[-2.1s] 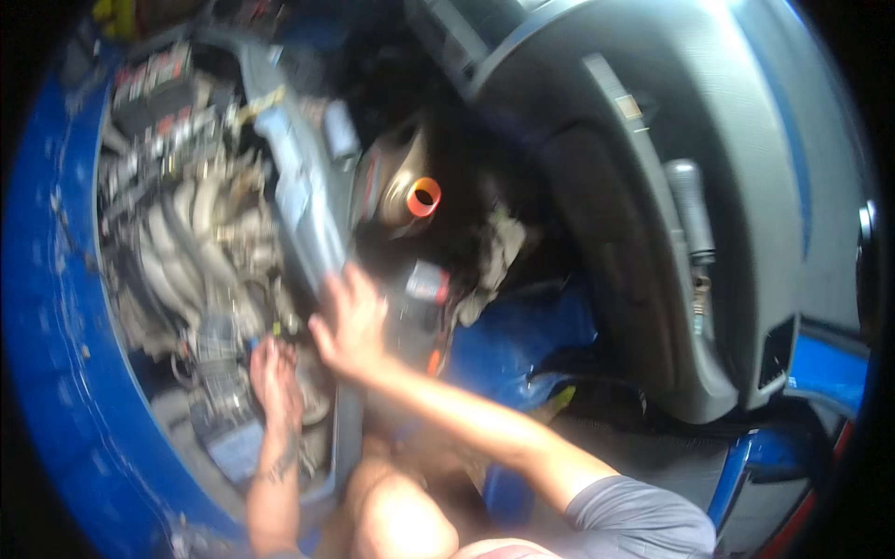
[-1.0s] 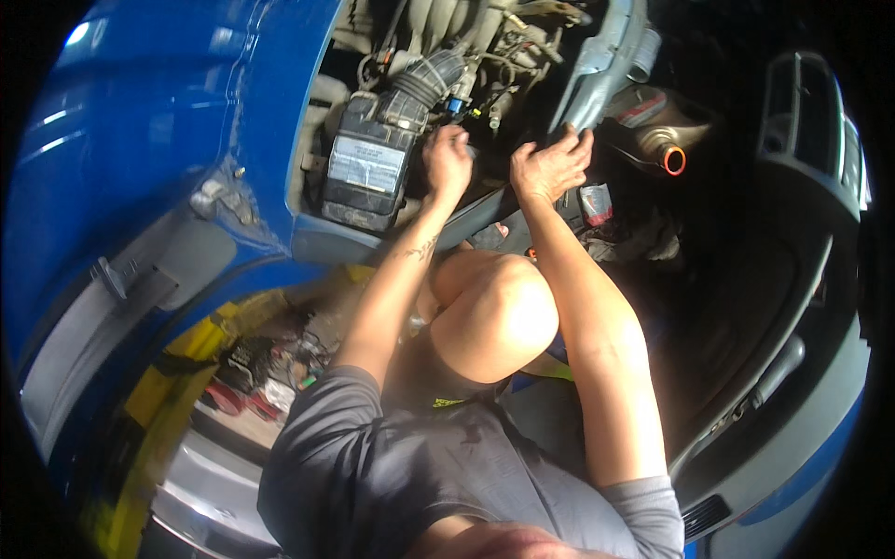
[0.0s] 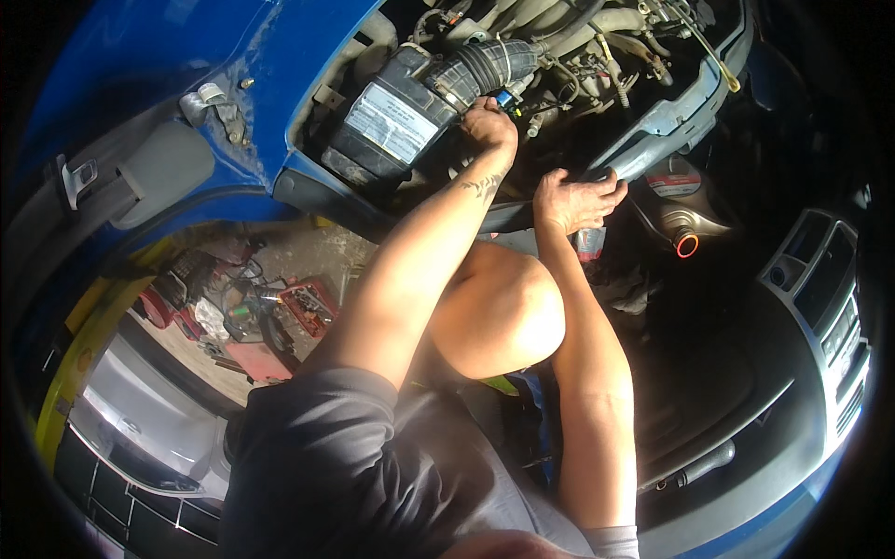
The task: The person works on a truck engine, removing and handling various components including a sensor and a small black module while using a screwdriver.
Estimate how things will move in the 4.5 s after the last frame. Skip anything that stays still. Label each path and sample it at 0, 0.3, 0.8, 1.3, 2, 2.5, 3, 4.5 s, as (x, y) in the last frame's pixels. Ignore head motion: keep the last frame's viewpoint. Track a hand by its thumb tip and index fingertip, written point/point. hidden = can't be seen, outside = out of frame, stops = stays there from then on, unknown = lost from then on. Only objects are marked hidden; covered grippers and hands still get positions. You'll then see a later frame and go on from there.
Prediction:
left hand: (493, 96)/(497, 105) (492, 111)/(490, 113) (485, 89)/(485, 91) (486, 88)/(481, 90) (489, 97)/(499, 99) (490, 97)/(495, 107) (486, 95)/(494, 97) (491, 91)/(500, 95)

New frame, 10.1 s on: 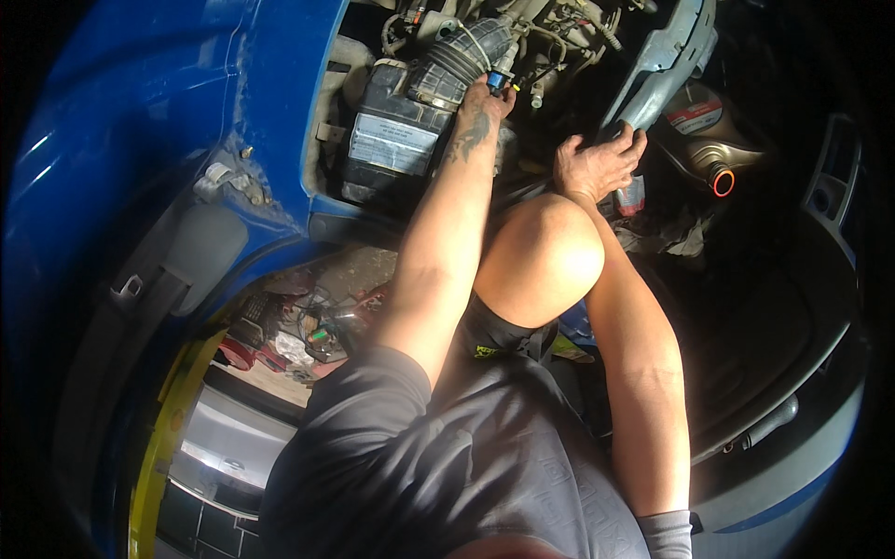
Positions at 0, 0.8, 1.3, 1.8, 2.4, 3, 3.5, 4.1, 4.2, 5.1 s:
left hand: (484, 73)/(495, 75) (479, 72)/(489, 76) (477, 72)/(487, 75) (477, 70)/(484, 71) (473, 73)/(483, 75) (479, 71)/(488, 74) (476, 69)/(484, 73) (476, 72)/(485, 74) (476, 72)/(485, 74) (456, 70)/(470, 69)

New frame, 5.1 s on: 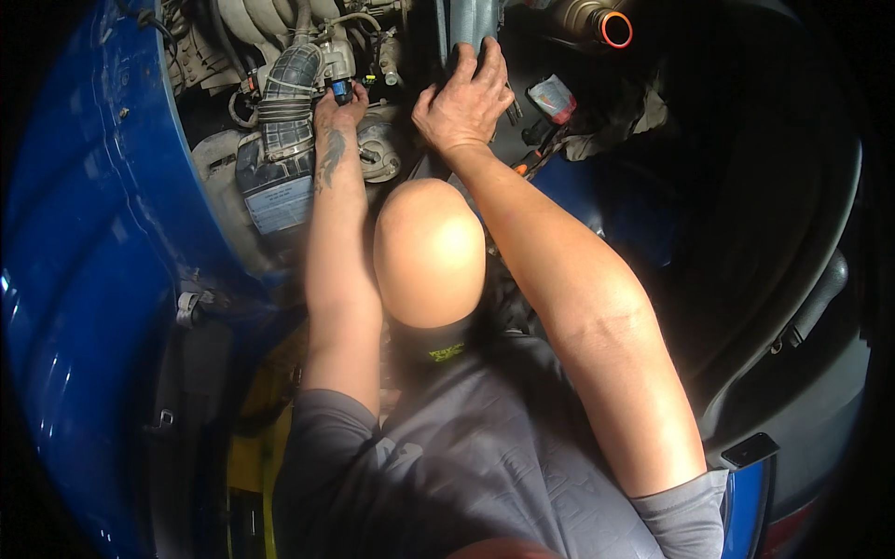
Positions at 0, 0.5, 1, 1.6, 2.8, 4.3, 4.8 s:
left hand: (331, 91)/(342, 83) (329, 92)/(339, 85) (331, 87)/(336, 82) (333, 85)/(339, 82) (324, 86)/(335, 81) (364, 64)/(368, 66) (349, 75)/(350, 75)
right hand: (440, 91)/(469, 48) (437, 93)/(466, 51) (439, 88)/(472, 45) (442, 89)/(472, 46) (439, 87)/(466, 47) (457, 76)/(488, 36) (447, 80)/(477, 39)

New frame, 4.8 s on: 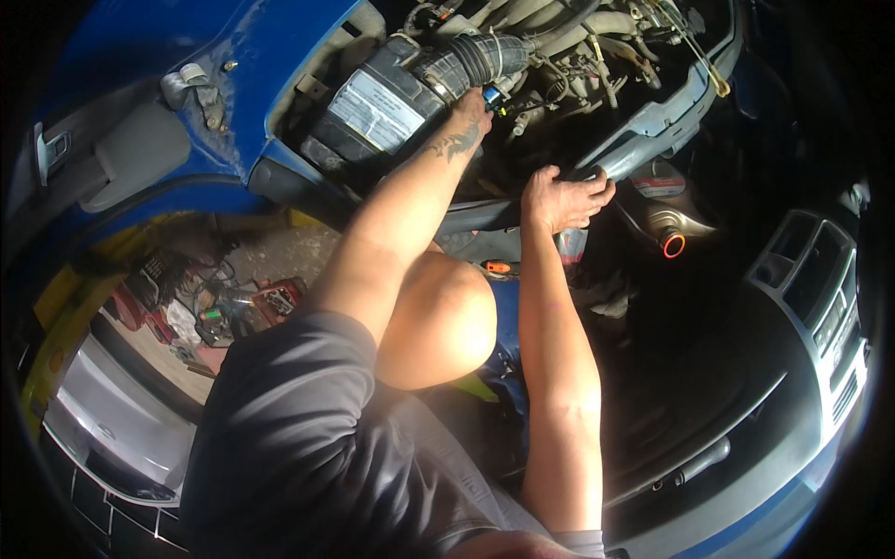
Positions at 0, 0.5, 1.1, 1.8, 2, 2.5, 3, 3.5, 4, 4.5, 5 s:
orange and black screwdriver: (503, 267) (503, 267) (503, 267) (521, 274) (518, 262) (536, 288) (503, 137) (594, 169) (596, 190) (591, 183) (519, 135)
left hand: (476, 90)/(476, 90) (478, 85)/(480, 88) (460, 55)/(468, 62) (480, 69)/(480, 74) (474, 67)/(474, 71) (507, 91)/(505, 92) (438, 173)/(442, 136) (459, 170)/(443, 164) (476, 141)/(479, 144) (463, 143)/(465, 149) (425, 134)/(430, 146)
right hand: (560, 172)/(605, 173) (564, 176)/(608, 181) (564, 181)/(600, 186) (505, 259)/(519, 276) (504, 250)/(507, 264) (518, 287)/(518, 275) (478, 141)/(506, 140) (569, 158)/(588, 150) (581, 177)/(602, 170) (577, 171)/(592, 165) (513, 126)/(516, 128)

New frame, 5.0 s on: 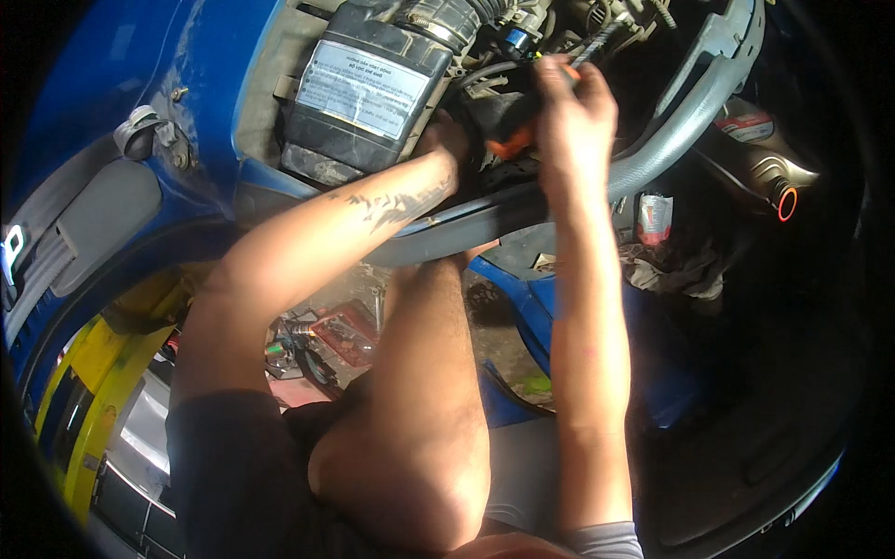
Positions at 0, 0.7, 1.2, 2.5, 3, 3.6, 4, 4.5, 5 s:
orange and black screwdriver: (562, 81) (493, 99) (497, 95) (500, 104) (500, 109) (500, 107) (500, 104) (481, 107) (479, 100)
left hand: (444, 112)/(455, 127) (467, 143)/(457, 136) (460, 140)/(463, 116) (480, 145)/(465, 116) (462, 164)/(453, 162) (470, 165)/(474, 165) (481, 163)/(466, 154) (461, 172)/(454, 148) (471, 120)/(483, 130)
right hand: (551, 63)/(556, 70) (486, 105)/(499, 107) (484, 98)/(504, 104) (491, 96)/(506, 108) (477, 97)/(508, 103) (476, 116)/(502, 118) (497, 107)/(511, 114) (456, 118)/(491, 120) (470, 90)/(491, 96)

